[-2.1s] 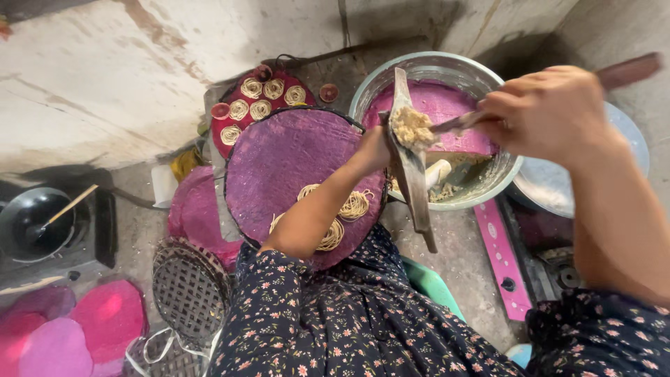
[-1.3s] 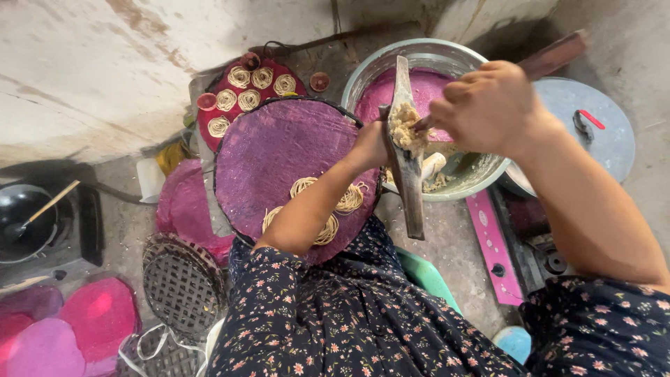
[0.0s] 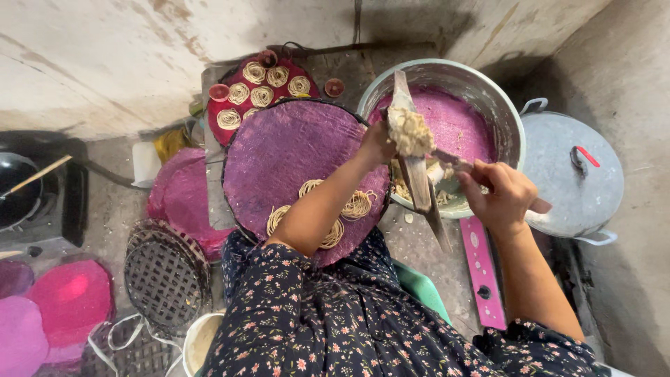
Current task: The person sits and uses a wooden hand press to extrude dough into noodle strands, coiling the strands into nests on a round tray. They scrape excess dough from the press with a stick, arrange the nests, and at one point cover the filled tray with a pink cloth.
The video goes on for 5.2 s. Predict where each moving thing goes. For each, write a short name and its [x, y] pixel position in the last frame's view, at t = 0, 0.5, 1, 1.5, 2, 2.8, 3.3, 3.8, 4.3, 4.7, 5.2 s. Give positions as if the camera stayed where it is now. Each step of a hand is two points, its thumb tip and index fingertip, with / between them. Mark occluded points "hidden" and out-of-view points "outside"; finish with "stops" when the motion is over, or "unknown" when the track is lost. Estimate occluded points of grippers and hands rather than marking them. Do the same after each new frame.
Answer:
wooden press half with metal barrel: [409, 141] [410, 148] [279, 131] [273, 191] [278, 170] [223, 195] [238, 170] [221, 173] [212, 171] [243, 181] [257, 173]
wooden press half with white plunger: [431, 199] [423, 206] [372, 192] [386, 184] [320, 142] [248, 154] [261, 151] [254, 158] [258, 163] [286, 174] [305, 169]
wooden-handled dough spatula: [466, 168] [462, 171] [446, 167] [460, 191] stops
left hand: [410, 135]/[408, 129] [405, 146]/[404, 146] [314, 151]/[314, 129] [296, 218]/[292, 164] [294, 192]/[291, 155] [136, 167]/[139, 82] [125, 108]/[169, 104] [89, 124]/[132, 125] [79, 118]/[121, 133] [127, 124]/[175, 121] [281, 166]/[295, 161]
right hand: [463, 174]/[478, 170] [456, 177]/[472, 176] [447, 182]/[456, 163] [406, 220]/[354, 196] [342, 209]/[339, 152] [329, 202]/[294, 198] [306, 177]/[301, 176] [328, 193]/[328, 186] [336, 197]/[335, 181] [357, 209]/[347, 187] [347, 210]/[340, 186]

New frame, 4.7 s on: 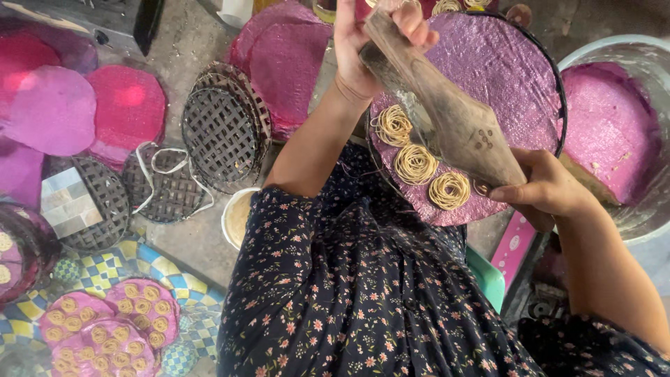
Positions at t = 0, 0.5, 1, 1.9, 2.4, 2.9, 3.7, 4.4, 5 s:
wooden press half with metal barrel: [414, 113] [411, 104] [452, 80] [461, 68] [454, 56] [458, 121] [488, 78] [435, 55] [440, 39]
wooden press half with white plunger: [466, 131] [464, 127] [499, 111] [505, 89] [507, 89] [490, 115] [525, 85] [454, 39] [477, 38]
left hand: outside/[414, 17] [429, 106]/[439, 105] [409, 49]/[415, 55] outside outside outside [477, 49]/[478, 20] outside outside
right hand: [499, 197]/[489, 166] [487, 192]/[484, 162] [506, 177]/[503, 156] [518, 147]/[511, 142] [521, 155]/[525, 131] [507, 177]/[503, 160] [533, 148]/[523, 140] [486, 79]/[478, 99] [504, 88]/[511, 68]

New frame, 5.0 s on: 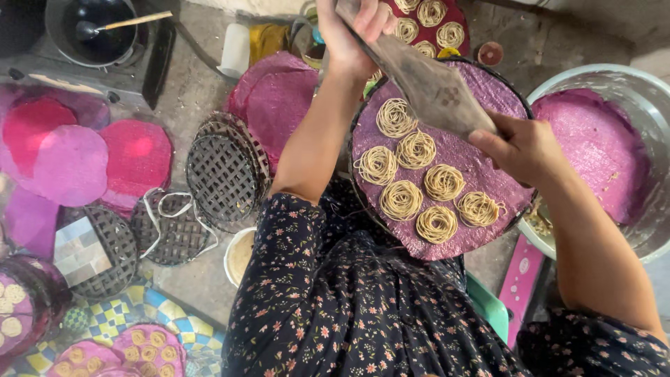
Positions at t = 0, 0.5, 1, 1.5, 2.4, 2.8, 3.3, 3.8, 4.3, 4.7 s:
wooden press half with metal barrel: [403, 96] [391, 110] [411, 114] [446, 106] [548, 265] [558, 250] [581, 230] [586, 208] [587, 210] [578, 217]
wooden press half with white plunger: [438, 94] [419, 108] [436, 107] [475, 98] [568, 272] outside outside outside outside [655, 272]
wooden-handled dough spatula: hidden hidden hidden hidden hidden hidden hidden [614, 256] [609, 266] [593, 247]
left hand: outside/[356, 1] outside/[345, 3] [416, 81]/[417, 84] [417, 120]/[416, 110] [534, 275]/[536, 259] [541, 264]/[536, 246] [624, 261]/[646, 236] [612, 237]/[639, 210] [612, 238]/[640, 213] [608, 244]/[635, 224]
right hand: [471, 137]/[477, 115] [452, 149]/[458, 125] [467, 155]/[470, 138] [491, 150]/[488, 136] [555, 282]/[607, 258] outside [654, 281]/outside [597, 246]/[592, 245] [558, 235]/[552, 232] [600, 258]/[597, 248]

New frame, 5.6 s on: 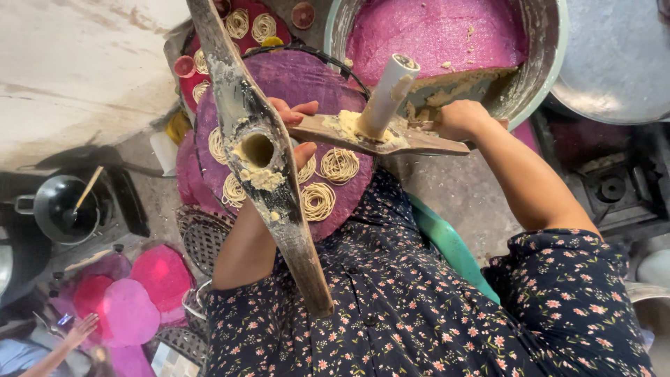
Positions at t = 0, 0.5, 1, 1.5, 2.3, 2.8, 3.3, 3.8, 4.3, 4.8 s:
wooden press half with metal barrel: [258, 150] [251, 159] [360, 120] [392, 106] [389, 98] [365, 92] [385, 100] [385, 103] [373, 87] [392, 96]
wooden press half with white plunger: [372, 134] [366, 150] [393, 150] [383, 146] [387, 149] [384, 147] [381, 152] [379, 150] [386, 151] [387, 154]
wooden-handled dough spatula: [434, 126] [434, 127] [519, 83] [486, 29] [468, 34] [447, 72] [454, 64] [447, 78] [443, 58] [462, 58]
left hand: [319, 144]/[295, 117] [312, 152]/[291, 128] [364, 134]/[359, 112] [377, 111]/[376, 99] [378, 105]/[376, 96] [365, 101]/[361, 87] [369, 106]/[370, 99] [369, 108]/[370, 98] [367, 98]/[362, 84] [378, 105]/[372, 93]
right hand: [432, 131]/[445, 129] [446, 131]/[447, 123] [537, 103]/[523, 96] [449, 79]/[451, 65] [424, 67]/[424, 58] [470, 64]/[479, 44] [403, 104]/[400, 94] [435, 82]/[452, 68] [448, 70]/[466, 56] [406, 93]/[422, 84]

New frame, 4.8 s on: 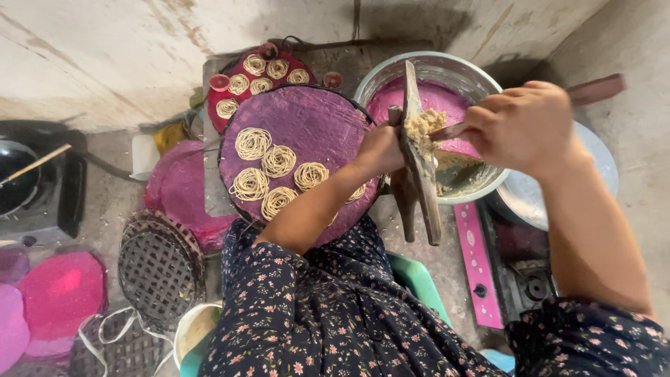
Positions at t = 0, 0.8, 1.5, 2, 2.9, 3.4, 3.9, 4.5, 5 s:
wooden press half with metal barrel: [421, 147] [398, 123] [413, 144] [423, 137] [414, 124] [374, 106] [307, 145] [304, 206] [216, 236]
wooden press half with white plunger: [403, 194] [416, 188] [398, 195] [421, 188] [429, 178] [403, 172] [369, 213] [336, 198] [245, 226]
wooden-handled dough spatula: [518, 110] [494, 125] [504, 108] [441, 136] [475, 130] [489, 164] [418, 186] stops
left hand: [408, 150]/[404, 141] [396, 124]/[386, 109] [407, 147]/[399, 140] [411, 138]/[407, 133] [412, 129]/[407, 123] [388, 113]/[389, 99] [338, 182]/[350, 149] [305, 230]/[299, 216] [249, 254]/[244, 224]
right hand: [464, 128]/[479, 124] [502, 125]/[518, 122] [459, 128]/[466, 122] [454, 155]/[457, 157] [475, 142]/[484, 142] [485, 169]/[497, 172] [420, 204]/[345, 198] [339, 258]/[344, 198] [268, 296]/[265, 214]

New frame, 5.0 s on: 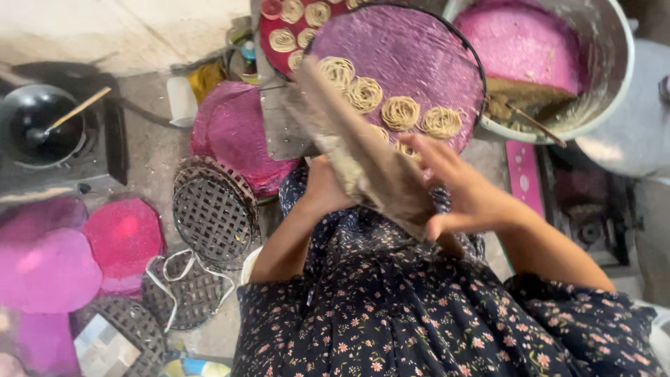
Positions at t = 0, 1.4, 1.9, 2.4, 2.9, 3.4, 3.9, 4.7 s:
wooden press half with metal barrel: [340, 168] [371, 220] [312, 170] [435, 135] [423, 119] [420, 111] [405, 115] [411, 138]
wooden press half with white plunger: [372, 157] [297, 186] [345, 158] [493, 79] [461, 96] [468, 102] [460, 116] [462, 146]
round black tray with purple liner: [394, 89] [388, 86] [380, 94] stops
left hand: [376, 186]/[370, 155] [317, 152]/[310, 135] [355, 159]/[349, 138] [406, 75]/outside [352, 7]/[381, 18] [336, 15]/[372, 34] [318, 33]/[359, 51] [413, 148]/[418, 147]
right hand: [433, 223]/[435, 137] [466, 128]/[464, 134] [455, 176]/[441, 187] [563, 178]/[459, 164] [514, 143]/[463, 141] [521, 158]/[486, 146] [513, 177]/[489, 158] [507, 198]/[485, 173]

